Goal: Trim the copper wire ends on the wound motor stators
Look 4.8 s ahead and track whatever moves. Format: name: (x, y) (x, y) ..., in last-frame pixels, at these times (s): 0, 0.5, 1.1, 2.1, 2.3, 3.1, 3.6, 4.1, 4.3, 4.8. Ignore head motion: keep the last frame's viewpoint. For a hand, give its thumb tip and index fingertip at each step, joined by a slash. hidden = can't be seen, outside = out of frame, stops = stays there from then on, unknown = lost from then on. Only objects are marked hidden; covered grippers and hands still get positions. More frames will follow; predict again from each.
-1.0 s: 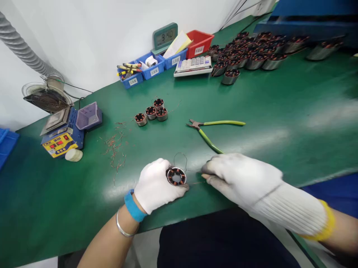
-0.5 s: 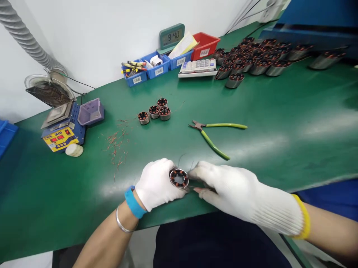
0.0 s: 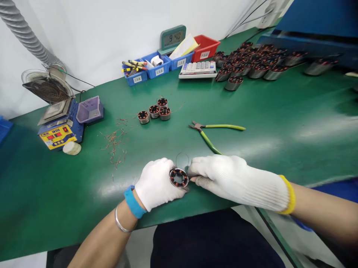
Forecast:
copper-wound motor stator: (179, 179) (180, 175) (205, 200) (180, 168) (180, 169) (176, 172) (178, 173) (179, 173) (181, 174) (195, 192)
left hand: (183, 185)/(173, 178) (189, 188)/(174, 166) (208, 224)/(203, 223) (183, 177)/(183, 174) (177, 173)/(179, 170) (178, 177)/(175, 174) (181, 179)/(176, 177) (183, 181)/(173, 168) (187, 175)/(180, 170) (192, 194)/(175, 187)
right hand: (195, 176)/(194, 178) (195, 173)/(196, 177) (219, 183)/(216, 187) (195, 170)/(201, 174) (188, 166)/(197, 170) (188, 175)/(186, 166) (196, 173)/(188, 164) (193, 170)/(195, 175) (195, 169)/(198, 176) (204, 184)/(209, 186)

